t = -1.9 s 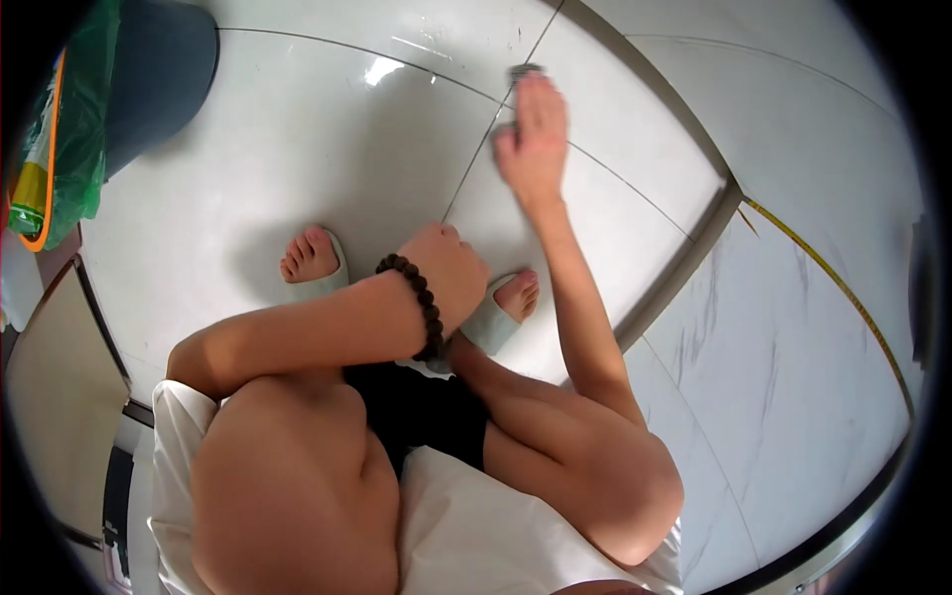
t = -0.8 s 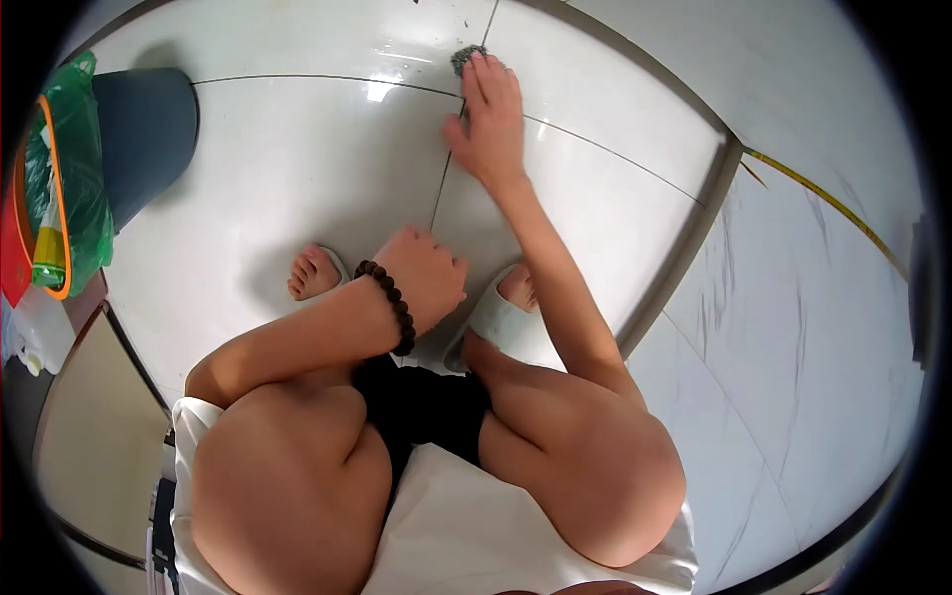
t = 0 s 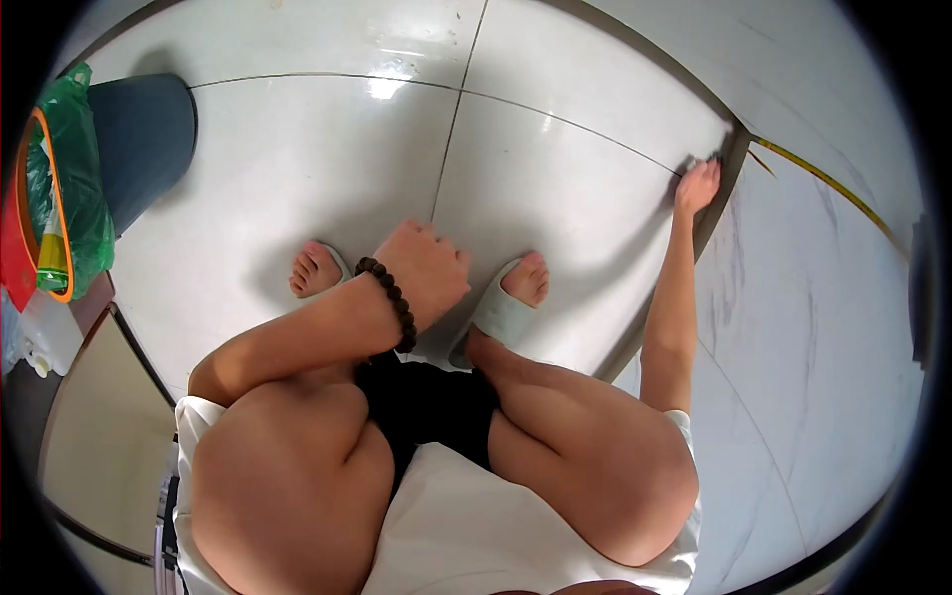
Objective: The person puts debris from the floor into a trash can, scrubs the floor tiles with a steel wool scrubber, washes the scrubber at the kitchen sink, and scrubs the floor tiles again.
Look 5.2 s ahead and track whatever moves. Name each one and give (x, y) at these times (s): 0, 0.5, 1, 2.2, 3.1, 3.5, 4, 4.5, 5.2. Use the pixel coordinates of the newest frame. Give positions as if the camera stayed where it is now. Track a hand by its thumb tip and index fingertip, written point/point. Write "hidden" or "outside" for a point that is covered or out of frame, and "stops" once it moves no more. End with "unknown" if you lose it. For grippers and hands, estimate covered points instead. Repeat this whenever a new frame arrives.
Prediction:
steel wool scrubber: (701, 164) (460, 38) (699, 155) (719, 133) (643, 77) (719, 128) (682, 89) (617, 37) (685, 136)
left hand: (453, 290)/(438, 270) (443, 289)/(430, 268) (450, 288)/(437, 266) (444, 267)/(426, 249) (462, 264)/(448, 246) (453, 259)/(441, 240) (446, 264)/(428, 246) (453, 273)/(435, 255) (441, 246)/(426, 232)
right hand: (696, 157)/(709, 151) (467, 86)/(471, 42) (682, 165)/(699, 153) (719, 129)/(724, 133) (641, 112)/(649, 82) (719, 121)/(725, 122) (715, 98)/(723, 104) (601, 37)/(618, 38) (720, 104)/(728, 108)

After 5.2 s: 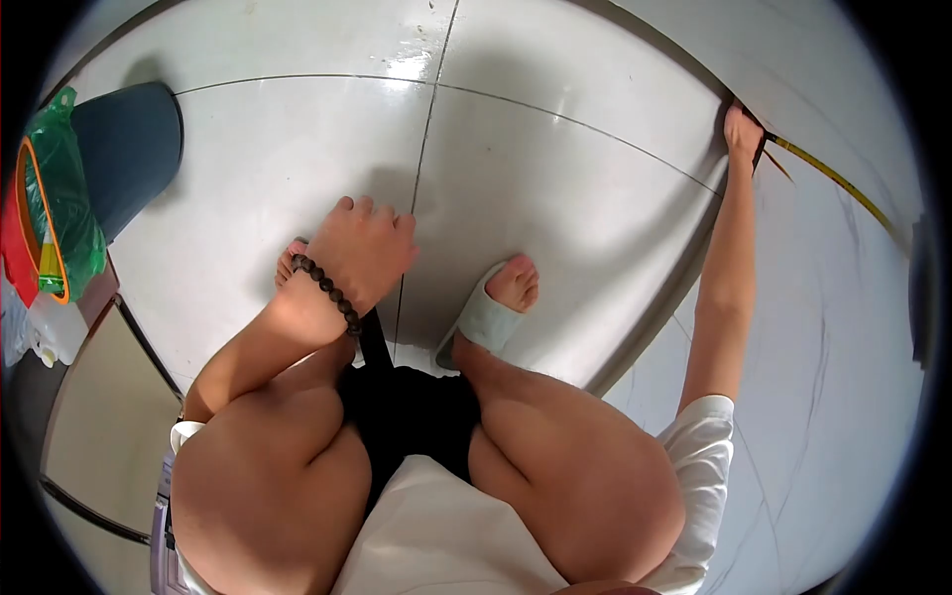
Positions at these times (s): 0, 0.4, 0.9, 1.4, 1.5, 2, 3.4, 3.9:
steel wool scrubber: (693, 131) (717, 179) (688, 120) (637, 47) (624, 31) outside (378, 36) (407, 11)
left hand: (403, 252)/(387, 239) (413, 250)/(402, 233) (398, 171)/(408, 114) (390, 147)/(379, 109) (386, 147)/(377, 109) (399, 144)/(373, 109) stops
right hand: (734, 98)/(743, 103) (713, 169)/(730, 168) (735, 94)/(742, 96) (631, 38)/(650, 51) (602, 25)/(627, 28) outside (411, 66)/(379, 34) (434, 44)/(411, 10)

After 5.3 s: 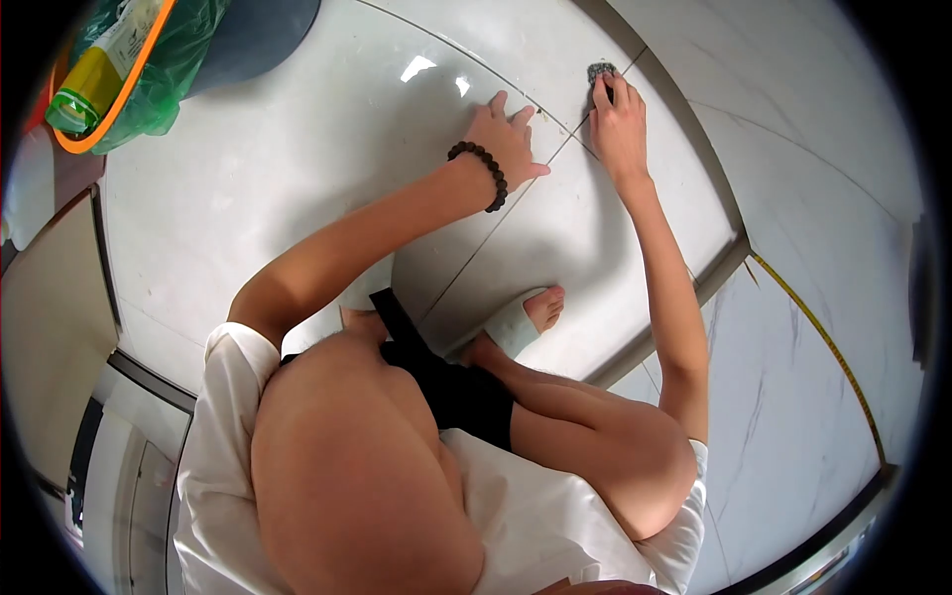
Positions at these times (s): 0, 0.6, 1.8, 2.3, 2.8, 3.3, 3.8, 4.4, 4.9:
steel wool scrubber: (601, 77) (595, 99) (536, 91) (574, 72) (587, 61) (547, 83) (548, 96) (566, 105) (568, 101)
left hand: (541, 170)/(518, 126) (541, 172)/(518, 127) (524, 163)/(519, 127) (516, 160)/(517, 125) stops
right hand: (602, 112)/(600, 80) (600, 125)/(596, 94) (557, 120)/(545, 89) (587, 106)/(579, 77) (588, 99)/(582, 67) (564, 121)/(553, 88) (561, 127)/(553, 96) (579, 138)/(569, 108) (581, 135)/(570, 105)

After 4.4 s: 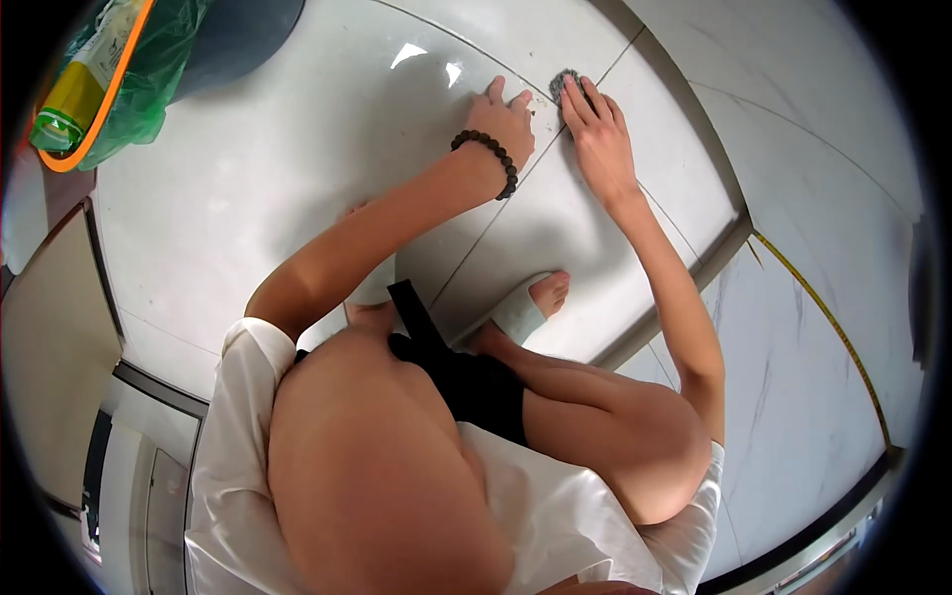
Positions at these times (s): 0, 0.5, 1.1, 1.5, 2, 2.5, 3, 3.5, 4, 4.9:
steel wool scrubber: (567, 88) (567, 84) (557, 64) (565, 92) (567, 93) (569, 89) (579, 86) (579, 58) (599, 45) (603, 91)
right hand: (581, 121)/(569, 91) (582, 118)/(570, 88) (572, 101)/(561, 71) (574, 127)/(572, 86) (573, 120)/(565, 86) (575, 118)/(567, 81) (588, 112)/(582, 77) (591, 97)/(578, 59) (598, 81)/(588, 46) (612, 124)/(607, 91)

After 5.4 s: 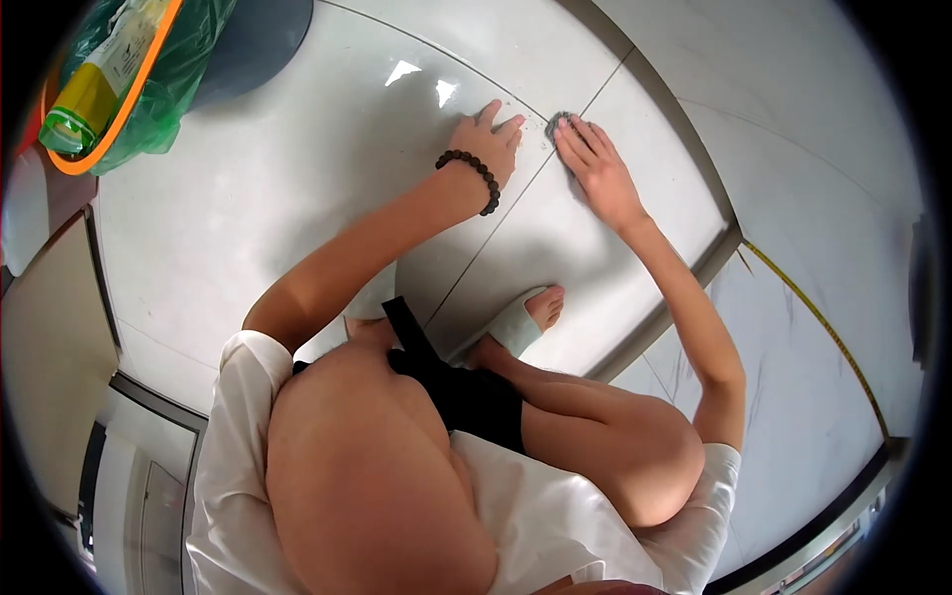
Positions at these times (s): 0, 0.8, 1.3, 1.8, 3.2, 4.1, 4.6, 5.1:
steel wool scrubber: (562, 128) outside outside (540, 28) (551, 29) outside outside outside
right hand: (589, 159)/(570, 123) (557, 33)/outside (565, 35)/(547, 1) (557, 69)/(539, 32) (558, 65)/(548, 31) outside (534, 15)/outside (520, 11)/outside

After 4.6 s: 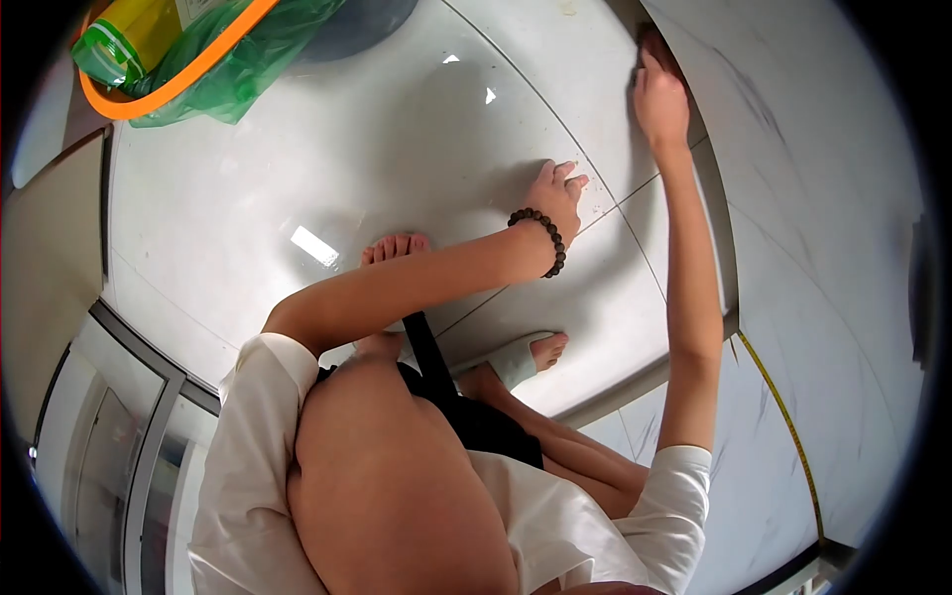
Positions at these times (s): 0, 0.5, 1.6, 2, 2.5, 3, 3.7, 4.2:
steel wool scrubber: (646, 43) (635, 43) (520, 13) (559, 9) (547, 20) (563, 7) (572, 20) (566, 25)
right hand: (632, 85)/(631, 53) (624, 79)/(619, 45) (543, 48)/(525, 15) (569, 48)/(553, 16) (567, 46)/(555, 19) (575, 38)/(567, 6) (581, 51)/(575, 20) (571, 51)/(576, 22)

